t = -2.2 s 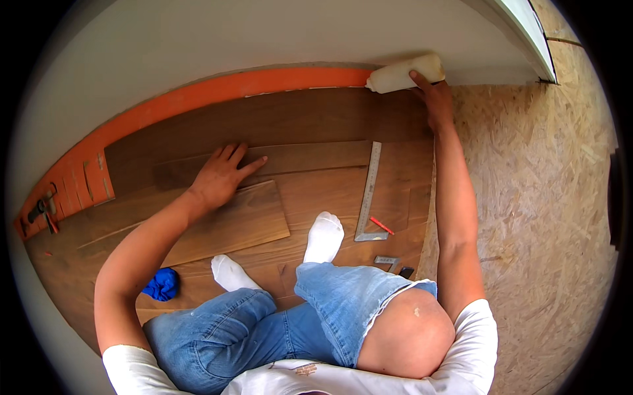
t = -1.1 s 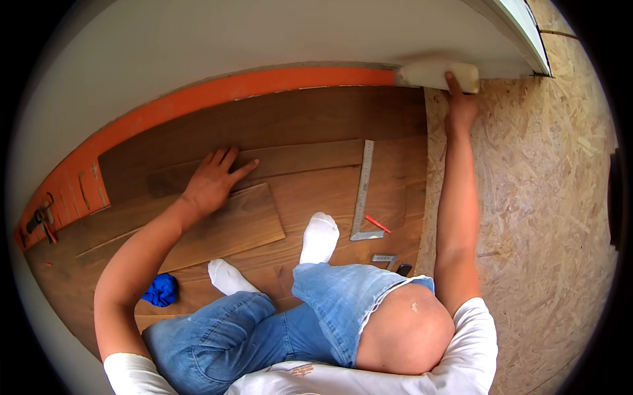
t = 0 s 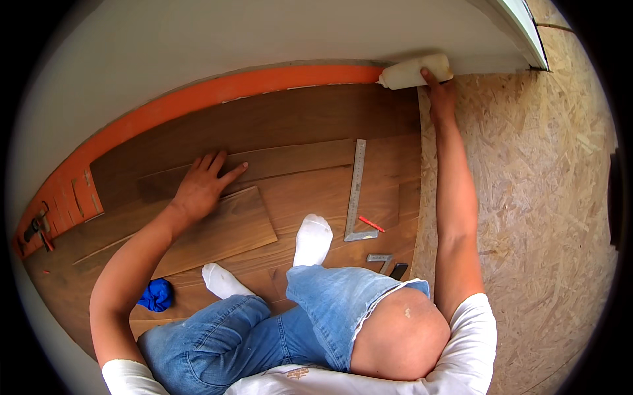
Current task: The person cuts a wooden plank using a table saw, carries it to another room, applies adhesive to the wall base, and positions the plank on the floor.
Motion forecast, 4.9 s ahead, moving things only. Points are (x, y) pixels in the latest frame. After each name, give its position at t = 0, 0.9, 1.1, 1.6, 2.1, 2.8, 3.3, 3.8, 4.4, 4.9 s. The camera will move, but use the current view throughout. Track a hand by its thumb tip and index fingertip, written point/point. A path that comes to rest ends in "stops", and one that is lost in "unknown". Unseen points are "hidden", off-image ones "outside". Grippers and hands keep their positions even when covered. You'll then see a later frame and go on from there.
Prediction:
white glue bottle: (415, 72) (433, 72) (434, 74) (436, 175) (451, 178) stops
wooden floor plank with printed underside: (251, 163) (251, 163) (251, 163) (248, 167) (242, 190) (254, 229) (276, 224) (277, 242) stops
left hand: (216, 188)/(243, 165) (213, 188)/(243, 165) (213, 184)/(243, 164) (220, 190)/(244, 170) (198, 227)/(217, 199) (221, 277)/(224, 245) (224, 285)/(227, 246) (233, 300)/(231, 267) stops
right hand: (423, 69)/(429, 65) (433, 70)/(442, 67) (432, 72)/(441, 68) (421, 154)/(401, 149) (405, 170)/(394, 167) (363, 168)/(375, 143) (396, 167)/(417, 160) (400, 155)/(413, 148) (396, 153)/(409, 145) (394, 148)/(407, 139)

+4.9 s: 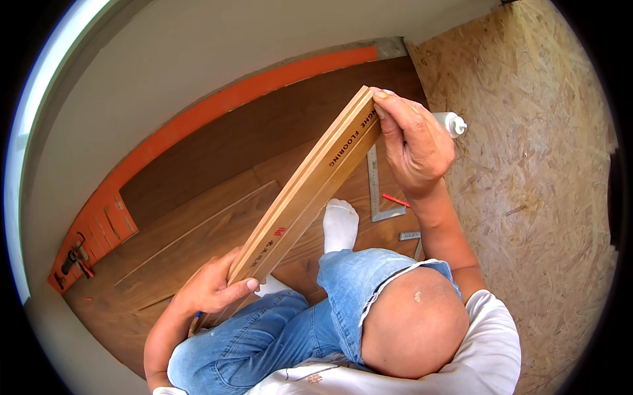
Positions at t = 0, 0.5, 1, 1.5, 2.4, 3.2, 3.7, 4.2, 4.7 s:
wooden floor plank with printed underside: (290, 219) (291, 218) (291, 217) (287, 213) (280, 221) (286, 216) (270, 218) (242, 199) (250, 199)
left hand: (256, 284)/(257, 253) (258, 283)/(256, 248) (258, 280)/(256, 249) (258, 272)/(262, 249) (255, 269)/(255, 242) (268, 250)/(268, 215) (254, 260)/(258, 235) (229, 249)/(237, 222) (238, 252)/(240, 222)
right hand: (378, 106)/(381, 92) (375, 110)/(379, 100) (375, 113)/(379, 104) (372, 101)/(377, 90) (366, 109)/(367, 113) (372, 67)/(366, 60) (349, 85)/(344, 82) (338, 59)/(337, 48) (322, 52)/(320, 43)

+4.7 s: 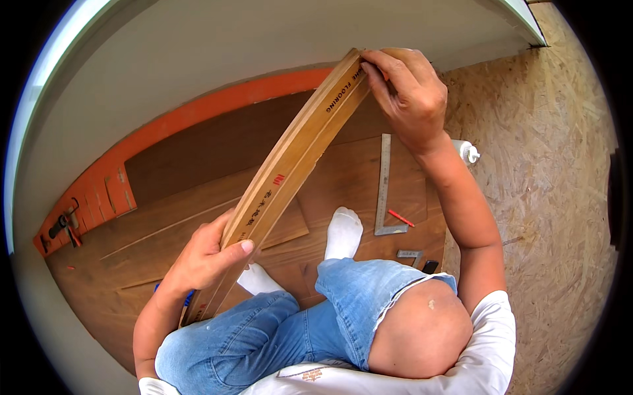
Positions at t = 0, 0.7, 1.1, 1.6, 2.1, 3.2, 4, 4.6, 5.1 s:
wooden floor plank with printed underside: (274, 192) (281, 200) (280, 205) (282, 216) (279, 216) (203, 230) (255, 252) (244, 247) (243, 247)
left hand: (250, 244)/(254, 215) (255, 249)/(255, 236) (254, 252)/(257, 238) (246, 263)/(254, 245) (246, 258)/(254, 243) (182, 292)/(192, 270) (228, 322)/(218, 309) (210, 317)/(209, 290) (214, 322)/(216, 298)
right hand: (369, 63)/(372, 54) (379, 77)/(384, 76) (377, 89)/(384, 82) (387, 106)/(390, 102) (385, 108)/(391, 107) (343, 109)/(354, 104) (333, 124)/(335, 113) (345, 156)/(340, 150) (341, 116)/(345, 90)

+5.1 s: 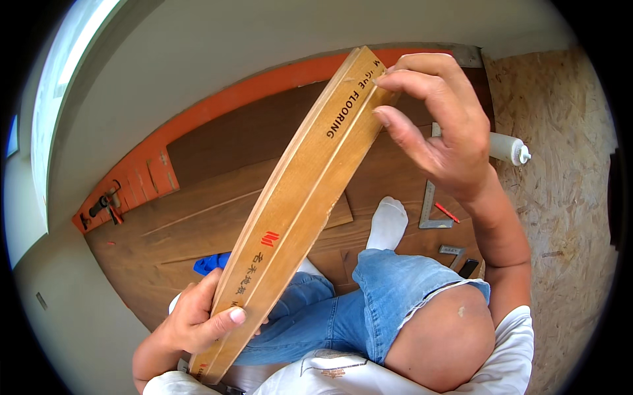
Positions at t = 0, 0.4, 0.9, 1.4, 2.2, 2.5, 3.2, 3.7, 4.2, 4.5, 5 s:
wooden floor plank with printed underside: (275, 244) (281, 247) (287, 253) (287, 259) (292, 298) (278, 293) (277, 288) (269, 274) (266, 286) (265, 288) (273, 279)
scrap of clear tape: hidden hidden hidden hidden hidden hidden (426, 221) (407, 304) (399, 183) (386, 213) (424, 332)
left hand: (242, 310)/(248, 285) (250, 315)/(249, 280) (249, 321)/(243, 292) (249, 322)/(247, 288) (316, 314)/(285, 246) (355, 291)/(391, 238) (345, 279)/(365, 217) (337, 264)/(328, 188) (342, 277)/(333, 200) unknown
right hand: (386, 108)/(389, 79) (373, 93)/(373, 81) (386, 110)/(388, 103) (388, 121)/(397, 111) (492, 222)/(505, 231) (464, 227)/(476, 239) (434, 233)/(463, 213) (415, 311)/(430, 314) (409, 231)/(408, 212) (417, 245)/(406, 221) (426, 320)/(443, 335)

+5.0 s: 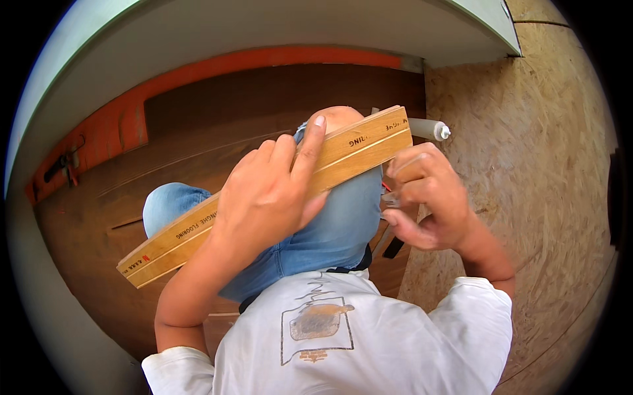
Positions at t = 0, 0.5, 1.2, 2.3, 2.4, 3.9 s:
wooden floor plank with printed underside: (267, 188) (288, 195) (273, 133) (293, 131) (305, 122) (325, 139)
left hand: (317, 193)/(320, 120) (247, 220)/(229, 162) (200, 162)/(183, 155) (250, 138)/(232, 131) (255, 132)/(234, 121) (273, 162)/(249, 159)
right hand: (387, 200)/(403, 198) (376, 184)/(377, 182) (369, 192)/(369, 186) (369, 116)/(376, 107) (385, 104)/(392, 96) (406, 114)/(413, 109)

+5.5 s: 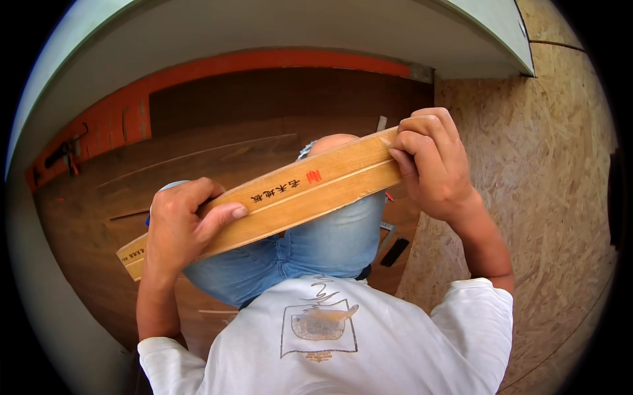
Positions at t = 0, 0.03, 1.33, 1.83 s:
wooden floor plank with printed underside: (292, 195) (292, 195) (289, 187) (267, 177)
scrap of clear tape: hidden hidden (422, 281) (412, 185)
left hand: (239, 211)/(215, 201) (238, 211)/(215, 201) (238, 206)/(215, 199) (196, 205)/(179, 202)
right hand: (395, 144)/(401, 139) (397, 146)/(403, 142) (444, 284)/(450, 267) (415, 186)/(417, 183)

